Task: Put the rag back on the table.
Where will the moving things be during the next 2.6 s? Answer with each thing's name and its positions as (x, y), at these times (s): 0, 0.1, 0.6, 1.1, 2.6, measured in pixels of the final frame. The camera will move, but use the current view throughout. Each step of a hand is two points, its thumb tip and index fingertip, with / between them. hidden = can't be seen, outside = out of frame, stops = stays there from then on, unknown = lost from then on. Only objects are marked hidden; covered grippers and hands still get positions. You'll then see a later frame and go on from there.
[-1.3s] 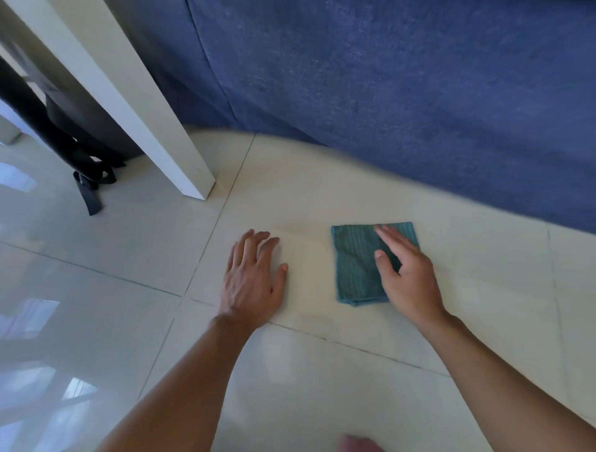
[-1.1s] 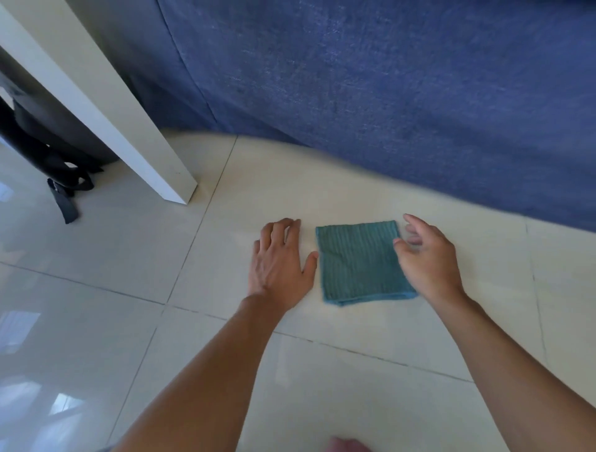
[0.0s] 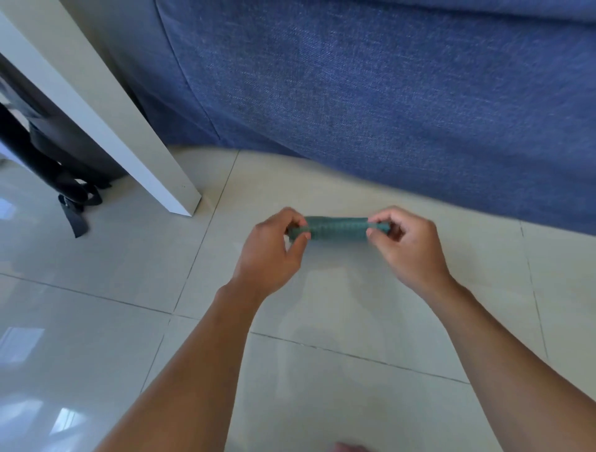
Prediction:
folded teal rag: (338, 228) (335, 255) (335, 274) (338, 272) hidden
left hand: (304, 234)/(304, 230) (302, 267)/(304, 263) (302, 261)/(293, 264) (313, 271)/(317, 249) unknown
right hand: (371, 232)/(369, 229) (366, 263)/(365, 265) (358, 271)/(371, 263) (353, 266)/(353, 241) unknown

